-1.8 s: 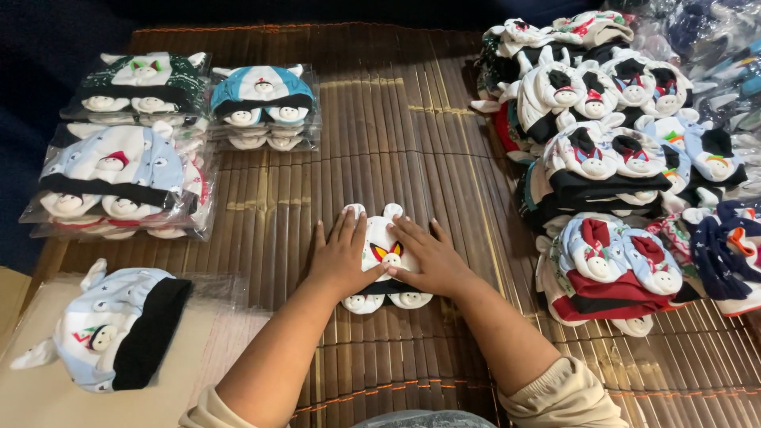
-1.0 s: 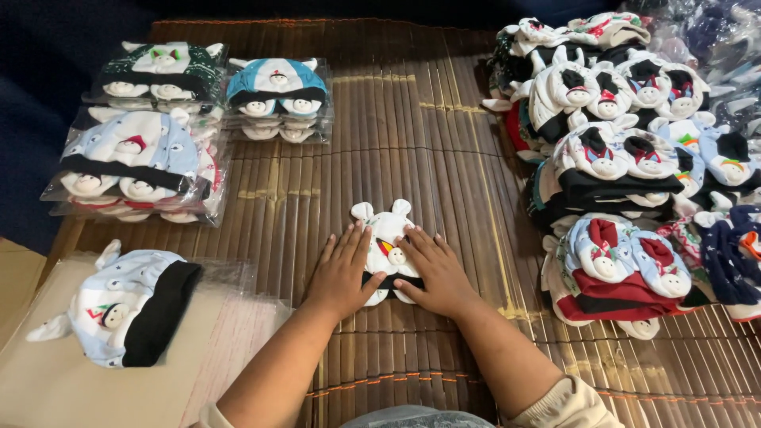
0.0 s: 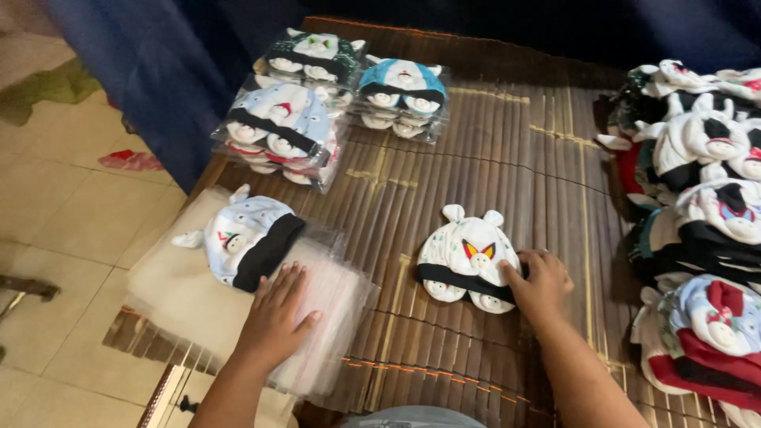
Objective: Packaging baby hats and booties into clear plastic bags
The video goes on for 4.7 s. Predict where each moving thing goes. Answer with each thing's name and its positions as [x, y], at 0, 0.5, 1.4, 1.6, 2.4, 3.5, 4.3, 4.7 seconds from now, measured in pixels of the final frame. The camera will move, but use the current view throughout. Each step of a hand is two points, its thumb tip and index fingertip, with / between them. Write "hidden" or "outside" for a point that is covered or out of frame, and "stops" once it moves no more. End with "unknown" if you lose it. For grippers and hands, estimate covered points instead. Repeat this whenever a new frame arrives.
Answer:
white baby hat and booties set: [470, 259] [471, 254] [470, 250] [470, 250] [487, 251] [529, 260] [513, 236] [514, 238]
clear plastic bag: [319, 311] [311, 315] [299, 309] [303, 303] [377, 277] [411, 251] [410, 240] [410, 240]
left hand: [316, 315]/[304, 270] [306, 299]/[302, 268] [296, 277]/[296, 254] [292, 269]/[274, 244] [400, 297]/[383, 264] [453, 279]/[458, 243] [501, 278]/[511, 264] [495, 282]/[496, 251]
right hand: [505, 266]/[519, 262] [492, 242]/[510, 229] [325, 259]/[313, 260] [348, 256]/[334, 257] [481, 275]/[482, 260] [552, 266]/[580, 250] [514, 277]/[531, 245] [513, 289]/[527, 251]

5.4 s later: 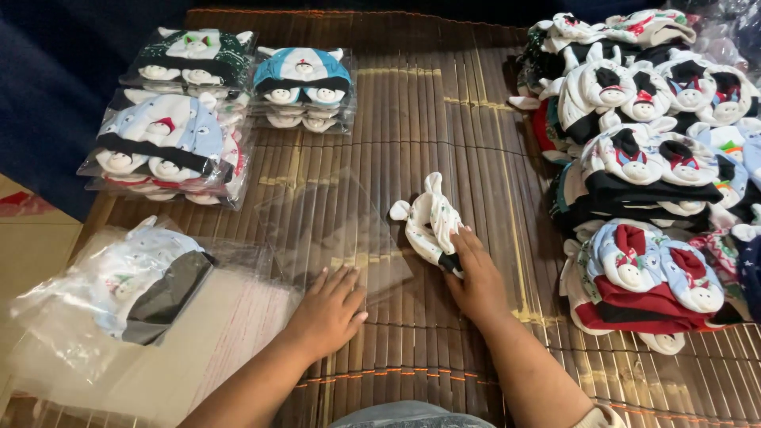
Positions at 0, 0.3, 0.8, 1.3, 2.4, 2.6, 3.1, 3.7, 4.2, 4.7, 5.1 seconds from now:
white baby hat and booties set: [434, 226] [446, 224] [472, 229] [472, 238] [422, 262] [415, 263] [407, 257] [394, 256] [399, 242] [401, 248] [403, 248]
clear plastic bag: [333, 235] [329, 223] [323, 214] [319, 211] [337, 210] [338, 211] [352, 209] [370, 227] [389, 238] stops
left hand: [363, 314]/[360, 289] [362, 277]/[361, 272] [361, 265]/[357, 262] [364, 262]/[355, 255] [363, 267]/[377, 237] [370, 258]/[382, 226] [398, 266]/[400, 227] [417, 284]/[431, 248] [446, 299]/[461, 261] [443, 296]/[448, 255] [449, 305]/[464, 271]
right hand: [448, 271]/[454, 234] [458, 258]/[474, 224] [489, 266]/[504, 227] [488, 276]/[500, 237] [445, 295]/[447, 256] [434, 300]/[438, 258] [420, 297]/[431, 257] [427, 303]/[426, 267] [439, 281]/[452, 253] [431, 305]/[431, 284] [433, 316]/[428, 286]

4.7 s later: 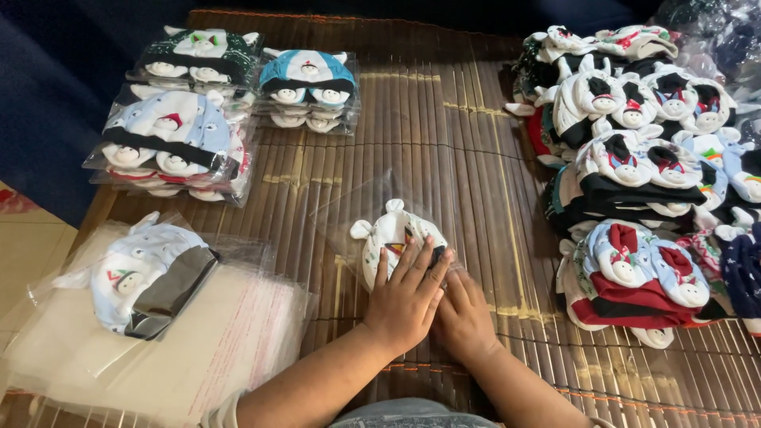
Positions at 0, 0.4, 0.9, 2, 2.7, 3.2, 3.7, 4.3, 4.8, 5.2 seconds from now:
white baby hat and booties set: [402, 245] [402, 246] [384, 228] [374, 216] [378, 220] [376, 225] [406, 240] stops
clear plastic bag: [391, 238] [393, 239] [387, 237] [383, 233] [381, 246] [379, 248] [407, 269] [402, 271] [407, 273] [405, 267]
left hand: [442, 292]/[448, 252] [447, 301]/[462, 269] [442, 299]/[455, 266] [432, 301]/[447, 271] [342, 261]/[328, 230] [332, 264]/[312, 239] [355, 258]/[349, 228] [410, 254]/[400, 212] [398, 292]/[400, 231] [395, 286]/[400, 234]
right hand: [430, 302]/[431, 281] [429, 314]/[425, 285] [390, 276]/[391, 244] [386, 284]/[372, 254] [455, 246]/[451, 249] [434, 249]/[432, 251] [461, 261]/[468, 258] [411, 243]/[410, 217] [423, 291]/[421, 232] [425, 286]/[421, 236]

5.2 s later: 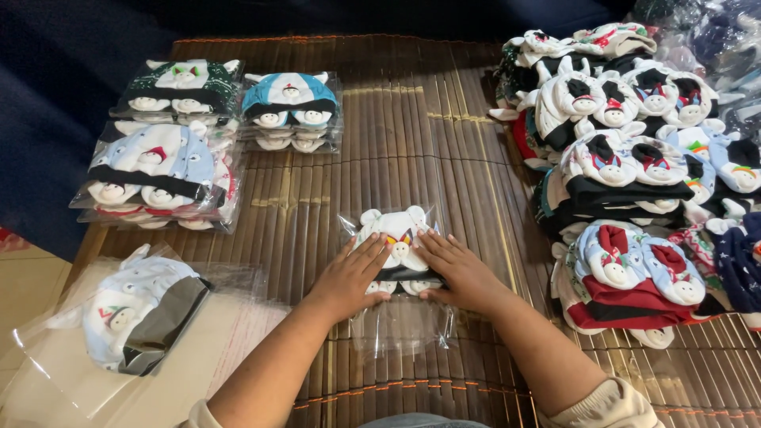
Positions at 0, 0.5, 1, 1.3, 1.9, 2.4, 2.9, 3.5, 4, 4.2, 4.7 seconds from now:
left hand: [390, 299]/[391, 246] [392, 287]/[388, 231] [392, 251]/[380, 213] [390, 250]/[378, 215] [391, 247]/[372, 211] [387, 253]/[373, 220] [386, 255]/[371, 220] [342, 289]/[334, 290] [340, 296]/[340, 297] [337, 295]/[337, 297] [342, 305]/[339, 302]
right hand: [420, 297]/[412, 247] [418, 291]/[412, 234] [398, 244]/[398, 213] [397, 245]/[397, 214] [399, 241]/[406, 210] [402, 258]/[401, 225] [402, 261]/[404, 227] [467, 278]/[466, 277] [459, 289]/[458, 289] [462, 292]/[460, 292] [460, 298]/[459, 297]

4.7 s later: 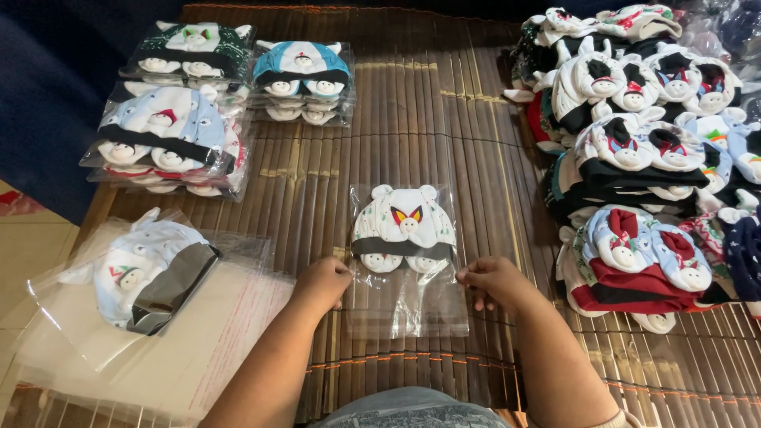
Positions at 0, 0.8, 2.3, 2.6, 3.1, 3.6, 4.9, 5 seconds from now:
clear plastic bag: [407, 260] [407, 259] [407, 238] [409, 235] [405, 227] [405, 226] [405, 234] [404, 234]
left hand: [347, 277]/[344, 275] [349, 285]/[348, 281] [344, 263]/[347, 260] [346, 256]/[346, 256] [348, 260]/[347, 259] [348, 263]/[344, 263] [347, 249]/[343, 252] [348, 241]/[344, 245]
right hand: [464, 277]/[463, 276] [464, 282]/[463, 279] [474, 263]/[471, 261] [475, 260]/[474, 257] [460, 270]/[458, 264] [461, 264]/[463, 265] [459, 252]/[461, 253] [460, 245]/[461, 247]

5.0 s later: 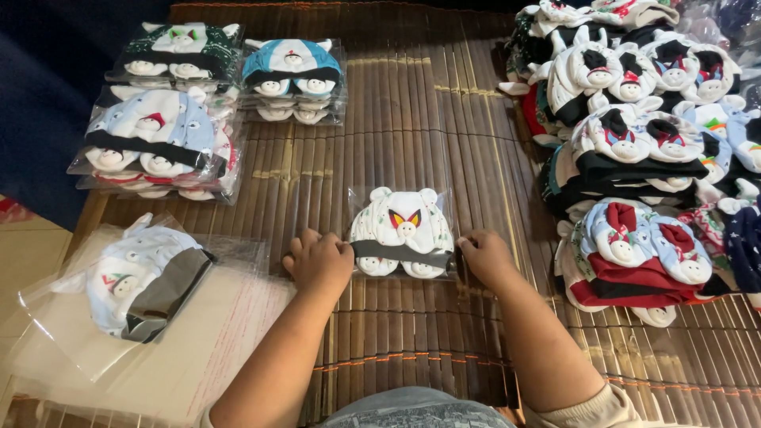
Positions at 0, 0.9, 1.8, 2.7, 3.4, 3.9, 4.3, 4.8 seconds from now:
left hand: [345, 244]/[341, 247] [345, 223]/[340, 228] [395, 217]/[390, 183] [396, 224]/[391, 196] [394, 224]/[390, 198] [394, 227]/[385, 192] [397, 225]/[379, 191] [396, 219]/[373, 189]
right hand: [460, 244]/[460, 246] [457, 235]/[462, 238] [411, 215]/[416, 189] [403, 224]/[403, 199] [402, 224]/[404, 201] [403, 222]/[410, 199] [405, 219]/[423, 195] [416, 214]/[427, 190]

